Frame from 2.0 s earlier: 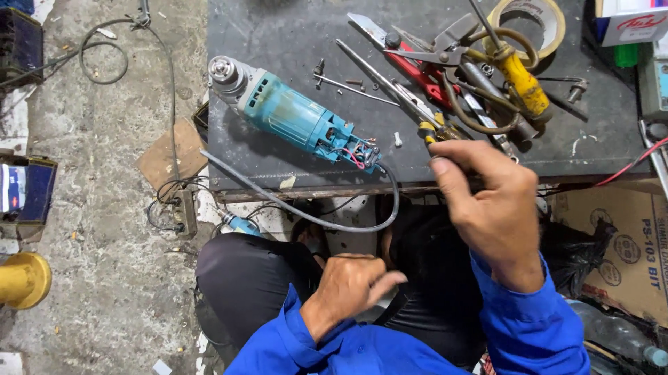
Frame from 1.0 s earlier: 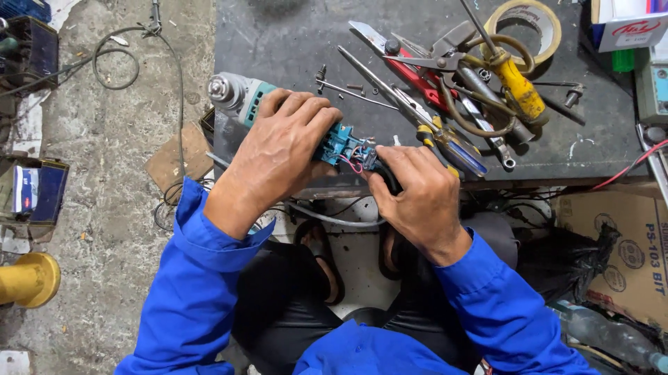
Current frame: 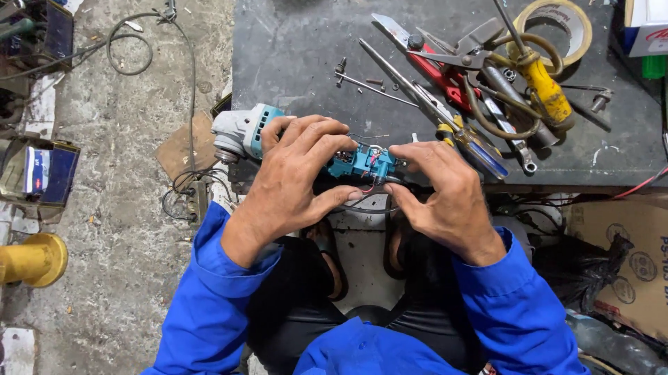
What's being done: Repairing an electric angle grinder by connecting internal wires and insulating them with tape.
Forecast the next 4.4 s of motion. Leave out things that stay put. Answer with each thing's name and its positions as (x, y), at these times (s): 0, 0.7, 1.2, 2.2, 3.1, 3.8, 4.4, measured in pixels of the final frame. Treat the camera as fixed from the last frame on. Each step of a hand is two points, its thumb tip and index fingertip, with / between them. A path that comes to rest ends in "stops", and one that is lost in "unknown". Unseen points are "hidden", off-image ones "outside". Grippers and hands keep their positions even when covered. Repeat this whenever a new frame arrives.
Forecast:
large metal scissors with loop handles: (486, 66) (486, 66) (486, 66) (490, 66) (548, 53) (502, 161) (409, 211)
yellow-handled screwdriver: (540, 79) (540, 79) (540, 79) (534, 71) (553, 77) (551, 60) (551, 60)
left hand: (364, 193)/(351, 148) (371, 180)/(354, 160) (378, 174)/(377, 164) (372, 162)/(377, 169) stops
right hand: (390, 185)/(393, 149) (377, 161)/(375, 153) (388, 164)/(390, 164) (492, 109)/(511, 86) (545, 54)/(552, 44) (473, 163)/(517, 138) (386, 234)/(431, 220)

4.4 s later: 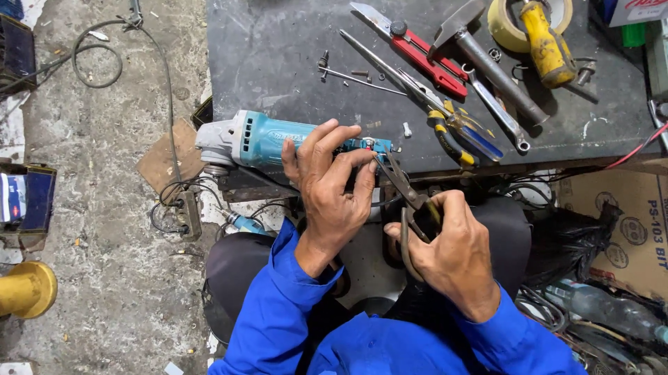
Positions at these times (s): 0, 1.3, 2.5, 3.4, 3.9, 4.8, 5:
large metal scissors with loop handles: (410, 203) (406, 193) (405, 190) (406, 186) (407, 187) (406, 194) (406, 194)
right hand: (389, 228)/(432, 209) (410, 202)/(424, 197) (414, 203)/(422, 201) (413, 196)/(426, 193) (418, 199)/(427, 194) (390, 212)/(423, 205) (390, 211)/(424, 205)

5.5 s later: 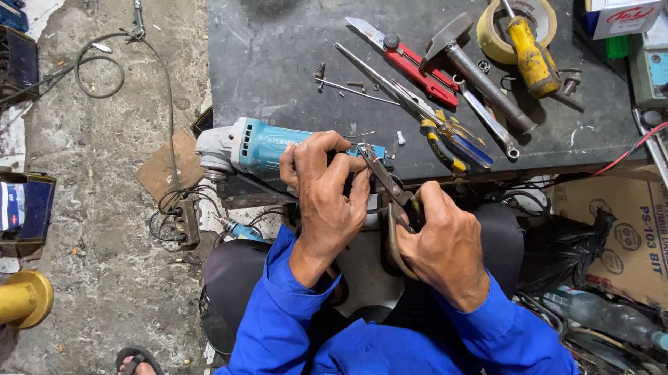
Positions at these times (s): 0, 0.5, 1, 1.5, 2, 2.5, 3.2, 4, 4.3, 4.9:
left hand: (364, 167)/(362, 176) (367, 165)/(363, 169) (398, 178)/(359, 173) (399, 183)/(359, 176) (405, 188)/(360, 177) (371, 169)/(363, 174) (365, 163)/(365, 165) (361, 170)/(358, 172) stops
right hand: (395, 212)/(417, 211) (396, 209)/(417, 207) (397, 211)/(417, 208) (392, 216)/(412, 210) (393, 216)/(409, 210) (389, 223)/(403, 213) (389, 222)/(407, 211) (381, 214)/(409, 205) (381, 209)/(412, 198) (379, 206)/(415, 201)

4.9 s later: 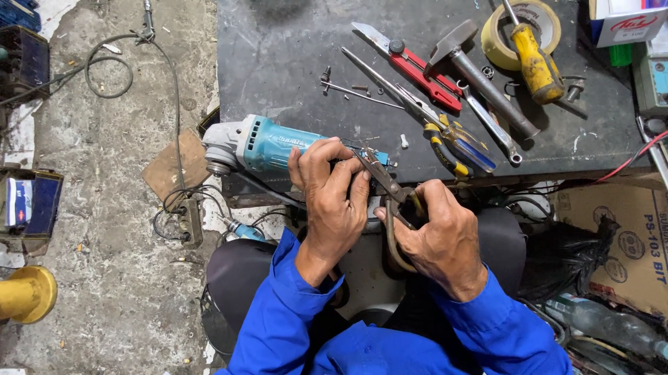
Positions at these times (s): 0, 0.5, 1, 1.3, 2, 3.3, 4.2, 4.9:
large metal scissors with loop handles: (399, 196) (398, 195) (398, 194) (397, 195) (400, 199) (403, 198) (512, 152) (449, 124)
left hand: (365, 168)/(362, 173) (365, 167)/(364, 173) (366, 165)/(363, 173) (392, 180)/(365, 173) (401, 185)/(364, 174) (397, 182)/(364, 179) (411, 189)/(366, 169) (377, 191)/(355, 162)
right hand: (382, 208)/(417, 204) (376, 208)/(416, 199) (377, 212)/(417, 201) (378, 213)/(416, 204) (382, 220)/(407, 209) (379, 220)/(414, 207) (486, 168)/(508, 164) (426, 128)/(423, 109)

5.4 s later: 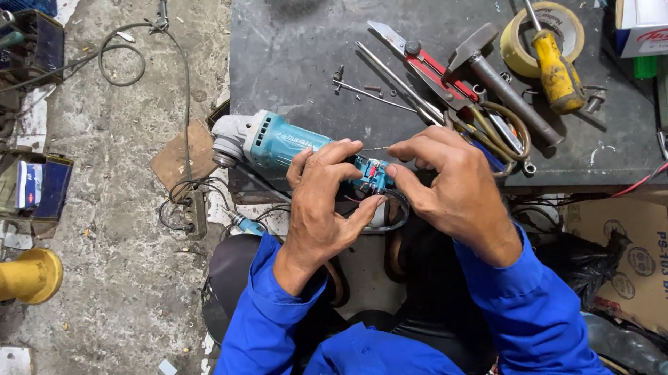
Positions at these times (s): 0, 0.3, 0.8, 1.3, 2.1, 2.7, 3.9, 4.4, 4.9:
left hand: (381, 194)/(360, 177) (382, 195)/(359, 181) (379, 193)/(358, 182) (368, 165)/(375, 152) (371, 158)/(374, 154) (372, 160)/(373, 157) (371, 166)/(375, 165) stops
right hand: (392, 167)/(390, 155) (390, 166)/(405, 168) (386, 159)/(385, 162) (384, 159)/(380, 160) (408, 137)/(403, 141) (390, 180)/(390, 172) (392, 161)/(384, 156) (387, 162)/(392, 136) (384, 163)/(390, 136)

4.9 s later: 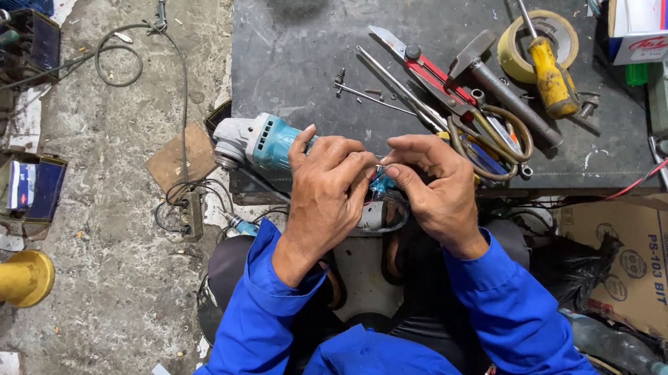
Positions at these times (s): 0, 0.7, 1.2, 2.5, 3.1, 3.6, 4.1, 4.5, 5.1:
large metal scissors with loop handles: (477, 116) (477, 116) (477, 116) (502, 148) (466, 143) (475, 115) stops
left hand: (372, 164)/(377, 165) (372, 165)/(376, 166) (372, 162)/(375, 164) (374, 159)/(372, 160) (372, 166)/(373, 163) (373, 189)/(367, 179) (380, 183)/(374, 183) stops
right hand: (385, 165)/(391, 139) (384, 169)/(394, 139) (411, 155)/(413, 131) (475, 171)/(485, 158) (465, 166)/(491, 137) (384, 182)/(381, 171) (388, 174)/(388, 180) (386, 173)/(384, 172) (390, 180)/(389, 167)

